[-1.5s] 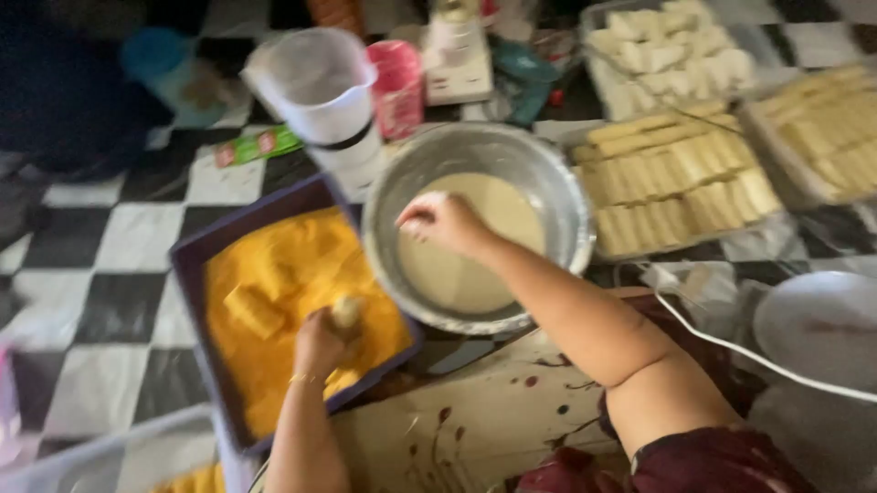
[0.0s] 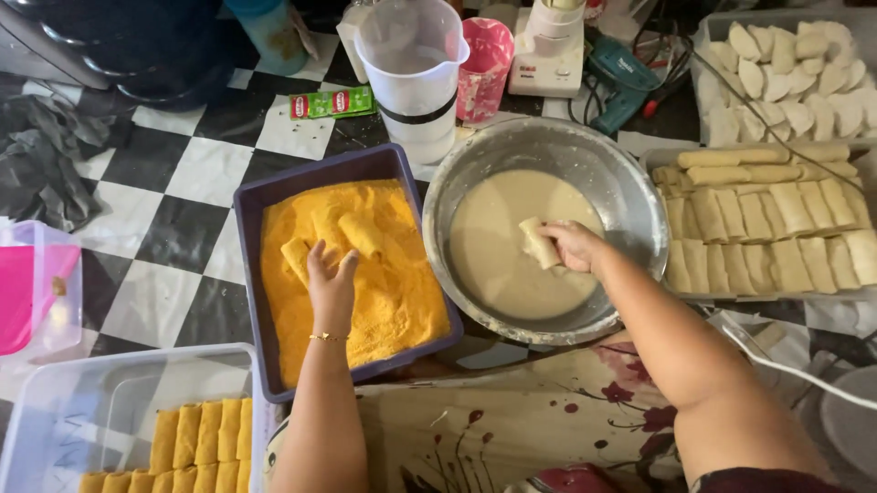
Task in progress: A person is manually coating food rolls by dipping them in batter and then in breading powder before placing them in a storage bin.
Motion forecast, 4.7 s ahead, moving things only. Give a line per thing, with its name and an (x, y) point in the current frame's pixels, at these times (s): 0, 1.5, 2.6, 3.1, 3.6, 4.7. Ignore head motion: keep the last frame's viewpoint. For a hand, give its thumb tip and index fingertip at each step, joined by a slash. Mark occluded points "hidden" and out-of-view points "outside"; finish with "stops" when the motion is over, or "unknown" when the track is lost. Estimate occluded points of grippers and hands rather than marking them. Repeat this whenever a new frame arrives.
food roll: (540, 244) (394, 303) (377, 289) (394, 288) (373, 210) (373, 210)
food roll: hidden hidden (603, 198) (529, 256) (556, 231) (392, 310)
left hand: (357, 251)/(321, 242) (411, 327)/(376, 301) (382, 301)/(367, 290) (402, 315)/(387, 300) (383, 311)/(350, 297) (375, 287)/(359, 307)
right hand: (537, 228)/(532, 227) (485, 218)/(466, 210) (615, 202)/(615, 188) (526, 245)/(525, 240) (547, 244)/(560, 236) (536, 193)/(561, 184)

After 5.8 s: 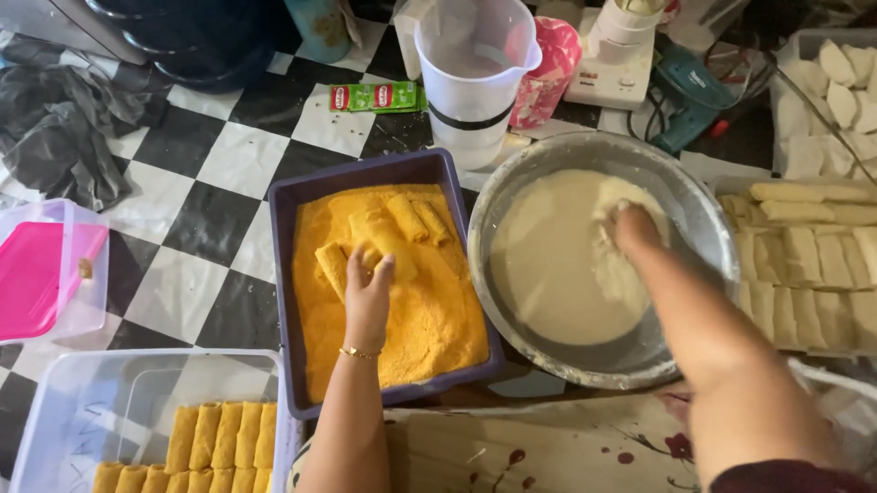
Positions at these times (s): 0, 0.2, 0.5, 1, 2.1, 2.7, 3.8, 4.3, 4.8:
food roll: (391, 242) (396, 226) stops
food roll: hidden hidden hidden hidden hidden hidden (575, 254) (572, 259) (600, 233)
left hand: (392, 256)/(364, 245) (382, 260)/(360, 249) (382, 260)/(366, 251) (384, 261)/(376, 255) (390, 275)/(382, 270) (396, 285)/(387, 283) (408, 303)/(396, 302) (415, 305)/(403, 297) (420, 306)/(406, 285)
right hand: (604, 223)/(610, 220) (534, 206)/(550, 189) (511, 288)/(512, 279) (639, 231)/(648, 235) (604, 255)/(610, 249) (758, 274)/(756, 266) (577, 269)/(578, 251) (565, 246)/(554, 251) (595, 240)/(606, 232)

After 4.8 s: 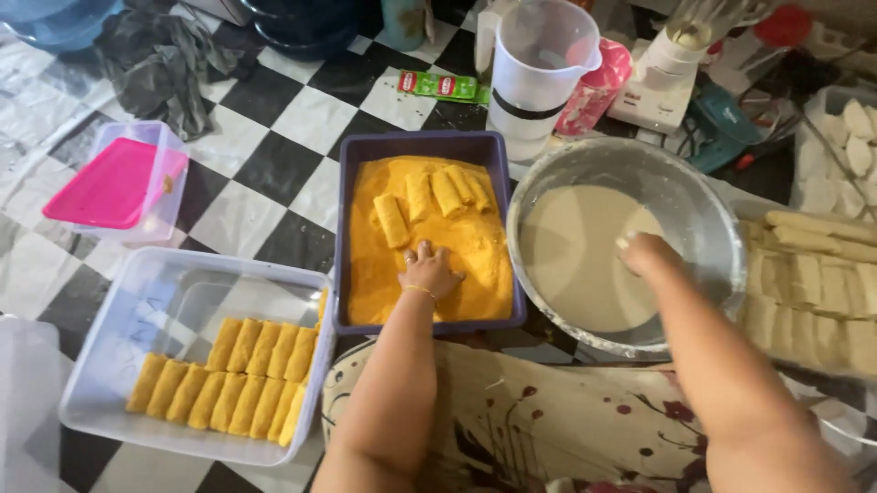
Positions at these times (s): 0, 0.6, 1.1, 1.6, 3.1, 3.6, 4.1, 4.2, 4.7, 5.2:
food roll: (625, 246) (467, 273) (439, 277) (445, 268) (406, 194) stops
food roll: hidden hidden hidden hidden (612, 251) (637, 286) (478, 275) (471, 273) (453, 276) (453, 279)
left hand: (459, 275)/(448, 256) (434, 234)/(448, 263) (451, 261)/(429, 262) (431, 236)/(438, 242) (417, 218)/(402, 207) (452, 288)/(435, 269) (435, 240)/(452, 255) (418, 251)/(445, 248) (438, 253)/(414, 257) (461, 261)/(442, 255)
right hand: (621, 249)/(632, 245) (474, 256)/(472, 246) (770, 281)/(780, 277) (756, 332)/(760, 333) (601, 245)/(606, 237) (641, 281)/(656, 287) (490, 257)/(489, 251) (497, 241)/(497, 235) (797, 326)/(801, 330) (741, 326)/(765, 333)

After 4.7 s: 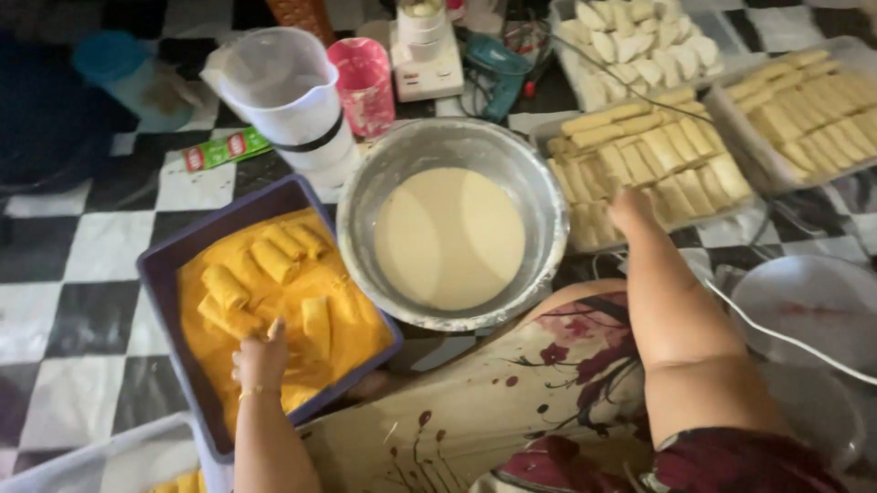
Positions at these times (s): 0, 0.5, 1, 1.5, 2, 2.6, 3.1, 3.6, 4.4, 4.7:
food roll: (317, 326) (308, 337) (292, 331) (299, 303) (244, 274) stops
food roll: hidden hidden (612, 187) (447, 215) (436, 203) (369, 260) (315, 314) (315, 313) (300, 311) (242, 334)
food roll: hidden hidden hidden hidden hidden hidden hidden hidden (538, 167) (457, 209)
left hand: (284, 317)/(267, 331) (300, 319)/(282, 321) (304, 331)/(305, 346) (312, 323)/(292, 313) (264, 298)/(232, 295) (324, 324)/(292, 317) (337, 330)/(315, 315) (281, 308)/(279, 319) (310, 317)/(303, 313) (266, 342)/(246, 338)
right hand: (608, 199)/(613, 199) (575, 220)/(594, 215) (607, 195)/(613, 194) (451, 224)/(453, 213) (417, 202)/(422, 199) (387, 263)/(370, 245) (396, 227)/(389, 217) (580, 213)/(588, 215) (537, 165)/(537, 149) (459, 227)/(458, 208)

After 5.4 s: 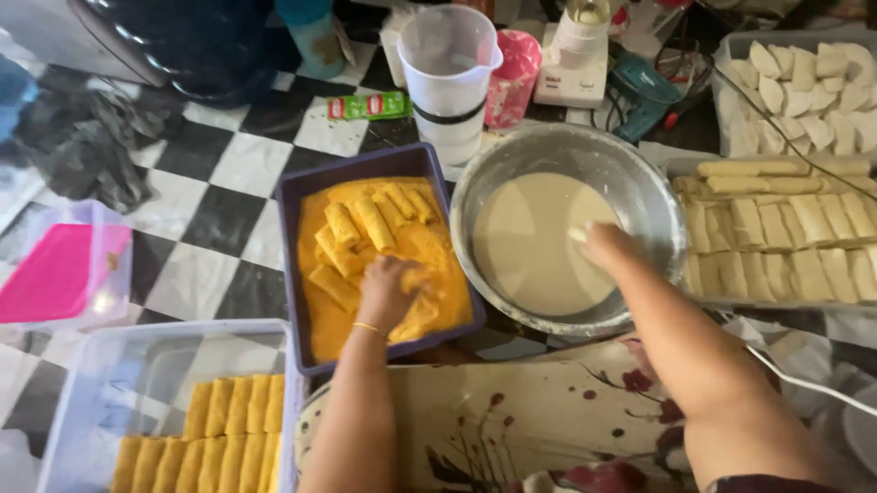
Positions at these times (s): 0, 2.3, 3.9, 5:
food roll: (578, 236) (396, 264) (355, 233) (355, 233)
food roll: hidden (605, 213) (459, 282) (425, 269)
left hand: (411, 290)/(409, 266) (405, 287)/(394, 277) (447, 261)/(434, 282) (420, 287)/(414, 266)
right hand: (572, 234)/(585, 228) (601, 209)/(608, 205) (474, 248)/(469, 242) (729, 206)/(728, 228)

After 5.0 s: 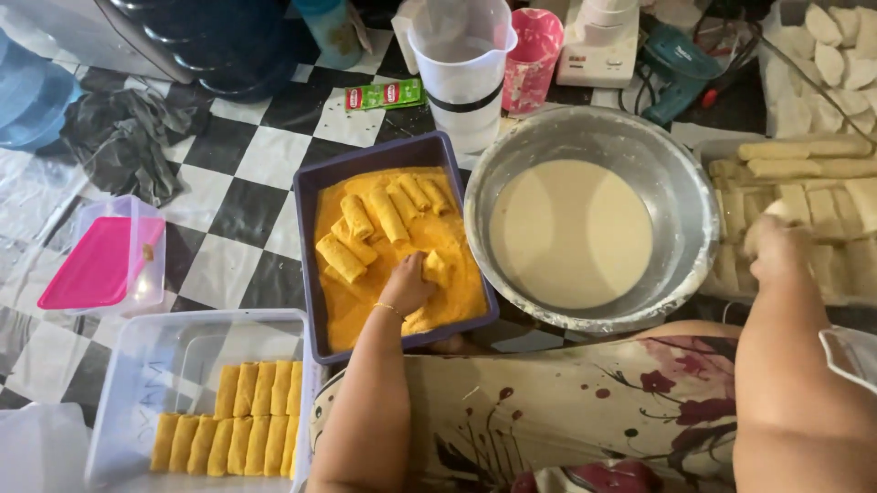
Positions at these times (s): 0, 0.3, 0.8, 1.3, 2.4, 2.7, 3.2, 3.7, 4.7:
food roll: (436, 267) (420, 255) (353, 229) (373, 254) stops
food roll: (769, 223) (667, 201) (580, 237) (621, 223) (441, 276) (441, 276) (439, 263) (433, 253) (369, 208)
food roll: hidden hidden hidden hidden hidden hidden (777, 197) (608, 214) (604, 186)
left hand: (430, 286)/(425, 264) (426, 271)/(414, 263) (380, 240)/(346, 230) (457, 292)/(446, 268) (416, 267)/(401, 284) (410, 249)/(422, 257) (444, 288)/(430, 255) (444, 277)/(436, 252) (467, 282)/(454, 256)
right hand: (773, 207)/(771, 231) (673, 199)/(679, 193) (578, 223)/(580, 217) (600, 237)/(618, 218) (768, 205)/(761, 207) (732, 203)/(740, 214) (769, 206)/(770, 207) (610, 224)/(616, 214) (602, 212)/(618, 199)

